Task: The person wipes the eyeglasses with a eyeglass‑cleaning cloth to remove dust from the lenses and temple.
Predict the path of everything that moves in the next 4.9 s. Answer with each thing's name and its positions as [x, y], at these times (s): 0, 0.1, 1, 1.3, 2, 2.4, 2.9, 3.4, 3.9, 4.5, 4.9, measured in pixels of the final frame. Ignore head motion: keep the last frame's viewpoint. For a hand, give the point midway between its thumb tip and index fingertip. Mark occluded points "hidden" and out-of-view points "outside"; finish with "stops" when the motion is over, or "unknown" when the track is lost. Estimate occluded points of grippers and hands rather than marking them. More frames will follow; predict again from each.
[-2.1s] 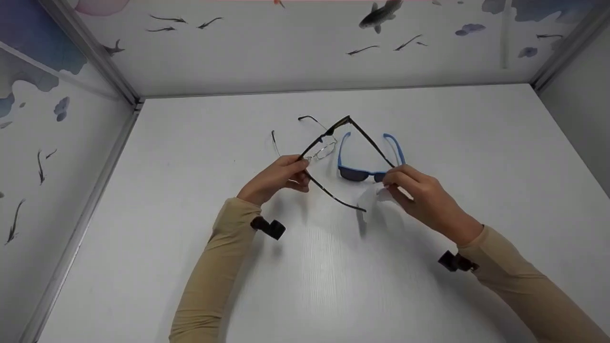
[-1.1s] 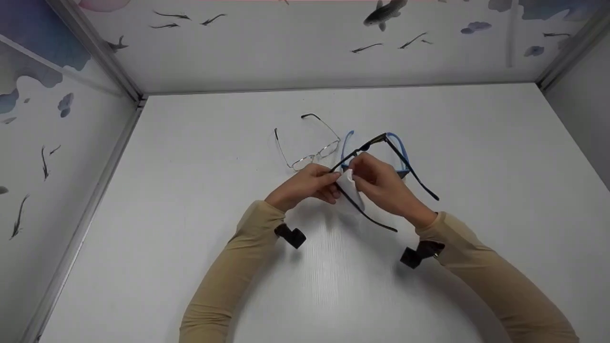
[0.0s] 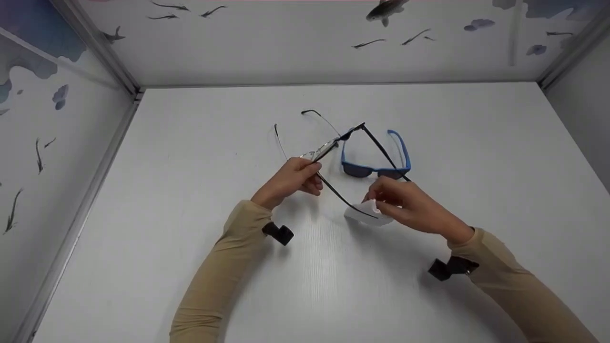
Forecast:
black-framed glasses with orange lenses: [341, 138] [342, 138] [344, 142] [325, 141] [322, 138] [337, 142] [349, 147] [341, 146] [323, 140] [286, 135] [247, 126]
white cleaning cloth: [368, 212] [365, 212] [356, 198] [375, 213] [363, 225] [345, 216] [332, 200] [335, 214] [366, 220] [397, 195] [417, 189]
left hand: [327, 173] [329, 174] [333, 182] [316, 178] [315, 178] [327, 185] [335, 185] [325, 188] [310, 184] [282, 179] [251, 165]
right hand: [375, 201] [373, 199] [359, 188] [381, 198] [372, 211] [346, 201] [339, 179] [356, 202] [389, 212] [416, 185] [441, 172]

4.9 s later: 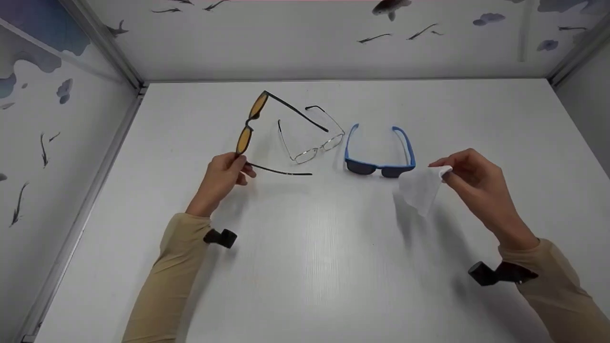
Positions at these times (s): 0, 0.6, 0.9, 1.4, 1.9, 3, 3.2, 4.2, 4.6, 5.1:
black-framed glasses with orange lenses: [250, 122] [201, 110] [230, 155] [239, 159] [245, 159] stops
thin wire-framed eyeglasses: [318, 149] [318, 149] [318, 149] [318, 149] [318, 149] [318, 149] [319, 149] [326, 140] [338, 114] [372, 131]
white cleaning cloth: [421, 188] [423, 192] [425, 194] [418, 190] [406, 180] [382, 171] [385, 171] [385, 174] [383, 167] [366, 148]
left hand: [254, 162] [195, 145] [199, 145] [207, 151] [214, 161] [298, 158] [302, 160] [307, 157] [322, 147] [350, 152]
right hand: [446, 171] [450, 175] [450, 176] [442, 173] [427, 162] [396, 148] [397, 149] [398, 148] [396, 143] [382, 133]

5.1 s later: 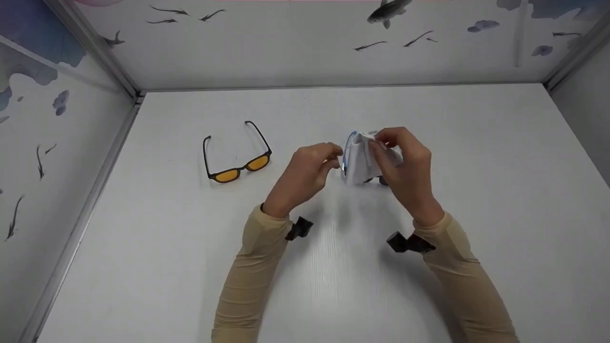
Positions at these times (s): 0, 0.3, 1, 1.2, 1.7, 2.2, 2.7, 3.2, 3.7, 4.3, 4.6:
thin wire-framed eyeglasses: [367, 143] [379, 147] [375, 139] [376, 142] [382, 138] [378, 139] [381, 146] [374, 158] [361, 187] [371, 161] [374, 161]
white cleaning cloth: [362, 158] [361, 162] [349, 152] [351, 158] [356, 156] [355, 154] [356, 158] [353, 163] [345, 173] [350, 170] [350, 168]
left hand: [347, 162] [353, 162] [347, 160] [351, 161] [356, 163] [360, 162] [361, 167] [365, 171] [364, 177] [357, 184] [353, 188]
right hand: [378, 143] [366, 149] [357, 157] [359, 156] [364, 158] [367, 157] [364, 159] [363, 164] [357, 181] [361, 175] [361, 172]

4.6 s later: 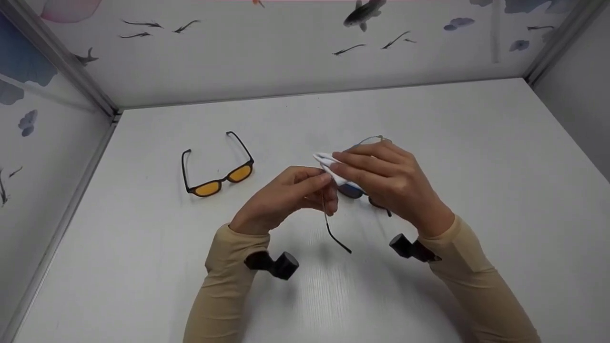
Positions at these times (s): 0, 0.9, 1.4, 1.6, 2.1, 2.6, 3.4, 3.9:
thin wire-framed eyeglasses: [351, 153] [333, 136] [330, 133] [341, 139] [332, 141] [333, 140] [347, 146] [363, 146]
white cleaning cloth: [331, 168] [338, 162] [325, 166] [340, 157] [336, 163] [335, 171] [347, 173] [351, 167]
left hand: [336, 189] [335, 184] [334, 181] [335, 191] [335, 191] [338, 187] [346, 189] [357, 186]
right hand: [343, 171] [342, 171] [338, 174] [346, 164] [345, 171] [345, 177] [358, 175] [360, 177]

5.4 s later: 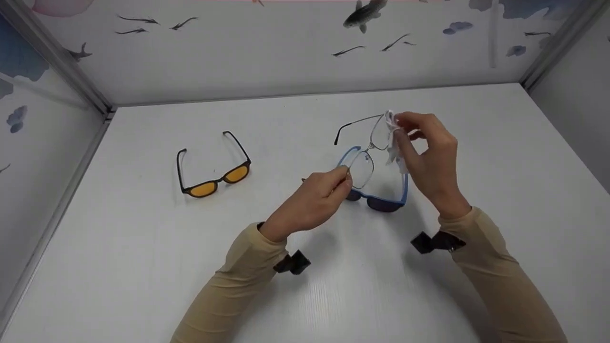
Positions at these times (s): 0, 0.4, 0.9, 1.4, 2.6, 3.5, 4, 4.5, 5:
thin wire-framed eyeglasses: [369, 148] [364, 152] [361, 156] [357, 156] [362, 136] [362, 151] [378, 157] [370, 167] [367, 172]
white cleaning cloth: [394, 138] [389, 144] [387, 149] [385, 153] [363, 171] [353, 176] [348, 170] [354, 178] [353, 184]
left hand: [352, 188] [347, 191] [345, 193] [341, 193] [352, 186] [360, 198] [353, 208] [343, 207] [340, 212]
right hand: [397, 131] [390, 141] [390, 147] [389, 153] [377, 170] [361, 182] [357, 179] [362, 188] [360, 193]

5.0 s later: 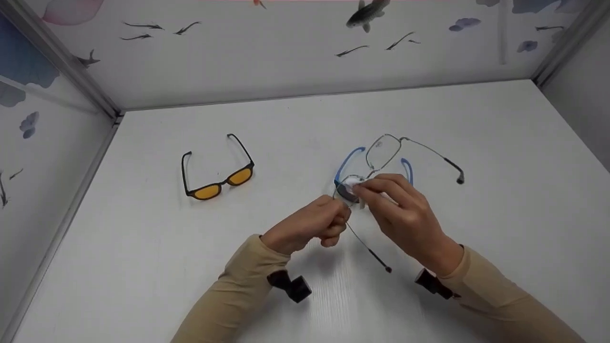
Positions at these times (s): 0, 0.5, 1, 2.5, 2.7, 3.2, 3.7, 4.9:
thin wire-framed eyeglasses: [369, 174] [364, 169] [361, 165] [360, 175] [369, 184] [351, 171] [350, 170] [354, 179]
white cleaning cloth: [354, 187] [353, 191] [347, 198] [347, 192] [339, 188] [364, 181] [362, 162] [367, 170]
left hand: [342, 215] [334, 211] [345, 216] [343, 224] [345, 226] [327, 215] [327, 216] [326, 220]
right hand: [361, 196] [363, 197] [355, 201] [353, 199] [351, 197] [368, 187] [369, 172] [376, 176]

